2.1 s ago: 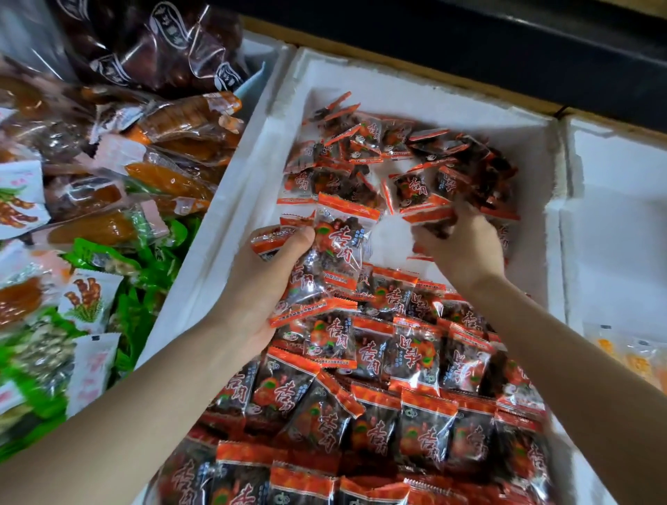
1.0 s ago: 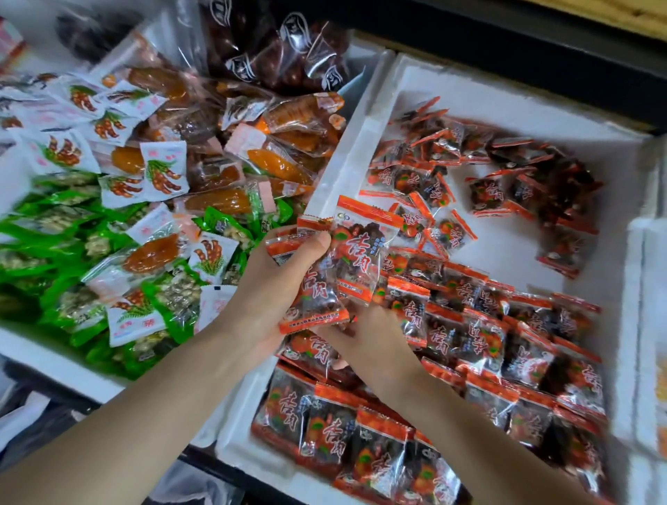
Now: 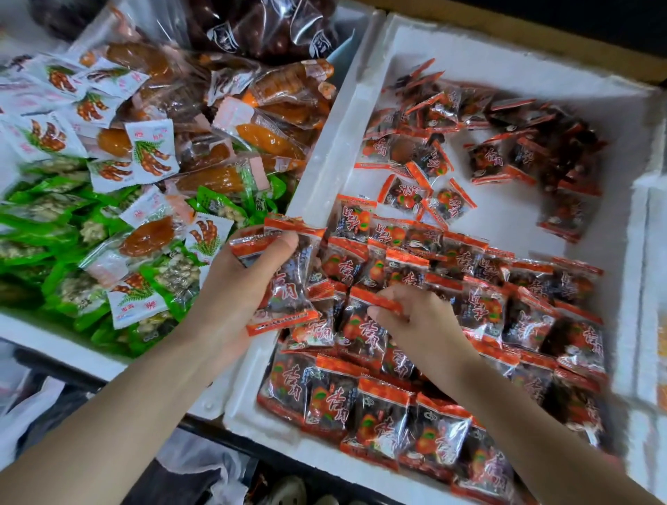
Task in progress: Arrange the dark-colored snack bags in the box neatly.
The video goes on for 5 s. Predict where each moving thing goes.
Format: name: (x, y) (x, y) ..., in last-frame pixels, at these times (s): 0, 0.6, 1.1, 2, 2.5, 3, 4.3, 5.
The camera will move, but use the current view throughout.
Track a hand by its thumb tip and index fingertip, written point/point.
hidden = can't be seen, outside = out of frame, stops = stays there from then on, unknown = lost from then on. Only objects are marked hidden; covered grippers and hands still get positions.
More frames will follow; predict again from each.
bunch of dark snack bags: (279, 276) (343, 301) (393, 303) (396, 278) (469, 318) (504, 368) hidden hidden
dark snack bag with orange ends: hidden (371, 271) (444, 347) (440, 361) hidden hidden (441, 351) (441, 351)
dark snack bag with orange ends: hidden hidden hidden hidden (520, 316) (539, 393) (487, 362) (487, 362)
left hand: (299, 237)/(300, 236) (387, 286)/(368, 265) (450, 289)/(416, 281) (422, 279)/(404, 248) (513, 341)/(489, 307) (519, 359)/(512, 336) (436, 206)/(420, 176) (439, 178)/(425, 152)
right hand: (370, 305)/(372, 309) (398, 301)/(390, 271) (457, 314)/(457, 315) (456, 334)/(458, 325) (519, 332)/(506, 328) (539, 363)/(528, 343) (482, 221)/(488, 200) (484, 176)/(486, 179)

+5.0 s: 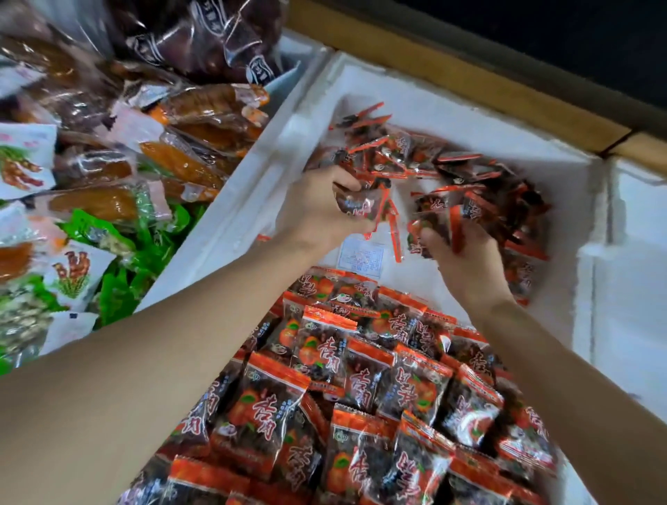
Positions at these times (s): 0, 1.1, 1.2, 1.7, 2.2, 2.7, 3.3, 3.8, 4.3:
bunch of dark snack bags: (363, 203) (286, 232) (285, 229) (307, 232) (289, 215) (291, 243) (425, 350) (486, 420) (440, 424)
dark snack bag with orange ends: hidden hidden hidden hidden (371, 160) (398, 202) (531, 487) outside outside
left hand: (374, 225)/(359, 195) (294, 216)/(289, 212) (293, 213)/(286, 202) (345, 233)/(323, 217) (320, 238)/(288, 190) (333, 263)/(294, 211) (481, 395)/(426, 312) (602, 501)/(467, 357) (468, 436)/(452, 400)
right hand: (424, 227)/(428, 230) (354, 212)/(376, 220) (361, 210)/(377, 222) (321, 244)/(331, 236) (346, 186)/(368, 166) (392, 204)/(398, 202) (517, 440)/(515, 444) (547, 464)/(543, 411) (524, 453)/(519, 444)

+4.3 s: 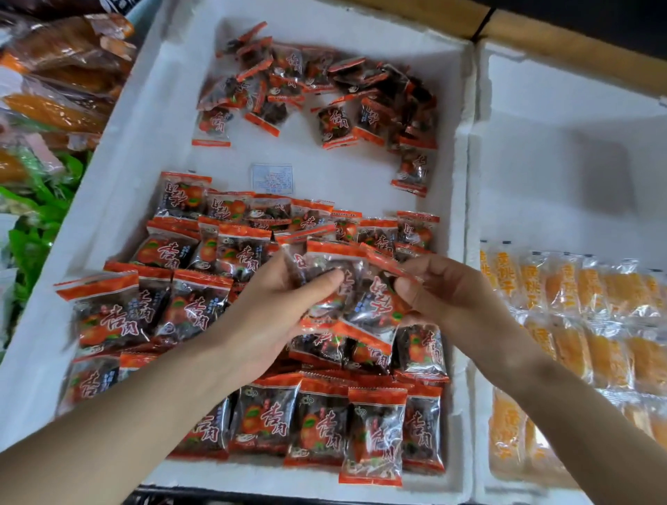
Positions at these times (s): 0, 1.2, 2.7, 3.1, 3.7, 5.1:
bunch of dark snack bags: (325, 279) (240, 280) hidden hidden hidden hidden
dark snack bag with orange ends: (377, 300) (316, 322) hidden hidden hidden hidden
bunch of dark snack bags: hidden hidden hidden (222, 110) (188, 119) (197, 151)
left hand: (341, 279)/(337, 262) (257, 266)/(256, 269) (250, 134)/(232, 73) (238, 129)/(236, 101) (176, 93)/(179, 93) (189, 118)/(193, 136)
right hand: (391, 285)/(390, 281) (318, 295)/(322, 288) (321, 142)/(329, 95) (288, 155)/(277, 118) (245, 127)/(244, 101) (229, 149)/(225, 177)

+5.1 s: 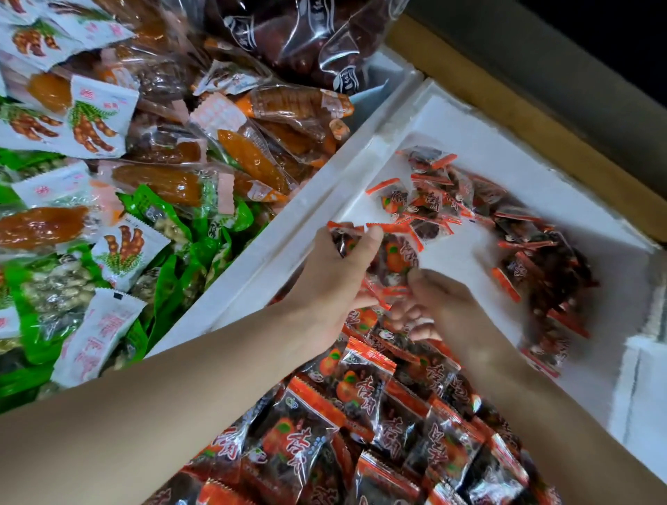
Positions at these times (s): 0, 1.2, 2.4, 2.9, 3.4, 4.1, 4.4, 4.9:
bunch of dark snack bags: (370, 255) (330, 254) (244, 327) (272, 444) (241, 482) (250, 422) (262, 425) (245, 386)
dark snack bag with orange ends: hidden hidden hidden (311, 433) (339, 480) (328, 474) (331, 464) (332, 480)
left hand: (389, 229)/(368, 233) (369, 278)/(332, 217) (277, 339)/(253, 269) outside/(299, 373) outside/(308, 422) (276, 448)/(282, 365) (296, 437)/(290, 366) (273, 393)/(272, 335)
right hand: (404, 268)/(391, 298) (405, 255)/(416, 240) (279, 431)/(306, 377) outside/(322, 466) outside (336, 481)/(349, 431) (321, 493)/(347, 411) (336, 454)/(350, 396)

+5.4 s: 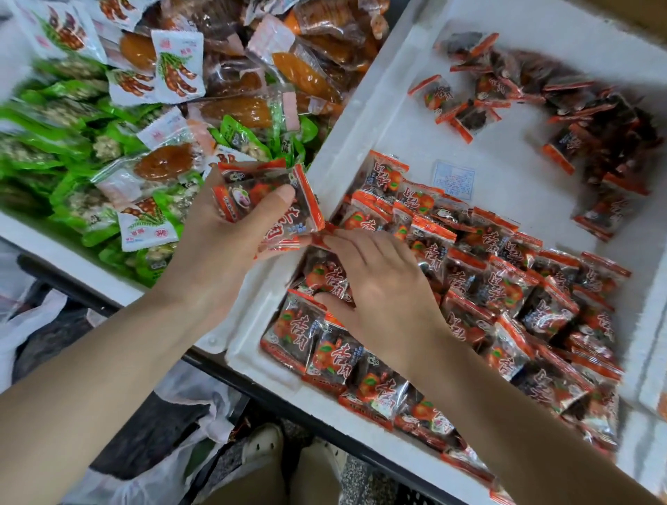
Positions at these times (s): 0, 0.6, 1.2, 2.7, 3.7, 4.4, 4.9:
bunch of dark snack bags: (269, 206) (362, 222) (378, 203) (362, 216) hidden hidden hidden
dark snack bag with orange ends: hidden hidden (410, 234) (400, 236) (394, 240) (394, 240) hidden
dark snack bag with orange ends: (434, 95) (434, 95) (434, 95) (434, 95) hidden (444, 219) (439, 258)
dark snack bag with orange ends: (471, 119) (471, 119) (471, 119) (471, 119) (464, 121) (479, 255) (468, 279)
left hand: (289, 190)/(281, 169) (396, 202)/(376, 194) (388, 204)/(394, 174) (368, 207)/(396, 175) (434, 124)/(442, 102) (467, 227)/(458, 205) (463, 258)/(461, 238)
right hand: (321, 297)/(334, 242) (398, 225)/(367, 230) (425, 203)/(421, 211) (399, 250)/(401, 210) (473, 134)/(478, 109) (490, 218)/(497, 239) (497, 237)/(478, 236)

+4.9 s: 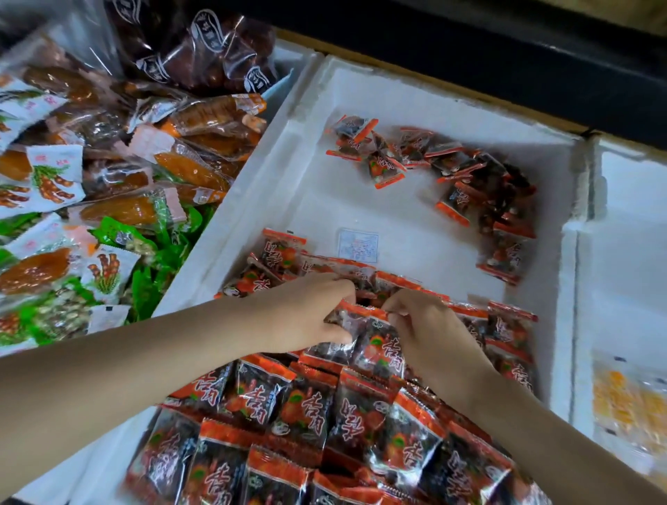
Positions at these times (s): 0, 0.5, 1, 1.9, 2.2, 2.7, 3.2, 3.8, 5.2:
dark snack bag with orange ends: (336, 335) (347, 323) (343, 326) (332, 333) (331, 336) hidden hidden hidden hidden
dark snack bag with orange ends: (380, 349) (378, 334) (388, 340) (380, 348) (380, 348) (380, 348) (380, 348) (380, 348) hidden
bunch of dark snack bags: hidden hidden hidden hidden hidden (470, 205) (438, 199) (400, 218) (461, 291)
dark snack bag with orange ends: hidden hidden hidden hidden hidden hidden (476, 227) (502, 213) (508, 316)
left hand: (359, 332)/(358, 309) (339, 310)/(365, 302) (361, 282)/(363, 288) (305, 327)/(329, 281) (357, 273)/(368, 238) (446, 230)/(458, 187) (445, 224)/(421, 190) (409, 219)/(407, 210) (491, 308)/(486, 276)
right hand: (395, 303)/(379, 302) (329, 340)/(344, 296) (380, 326)/(381, 281) (339, 308)/(325, 287) (407, 271)/(407, 239) (459, 228)/(512, 182) (460, 239)/(464, 206) (489, 209)/(494, 195) (514, 331)/(529, 277)

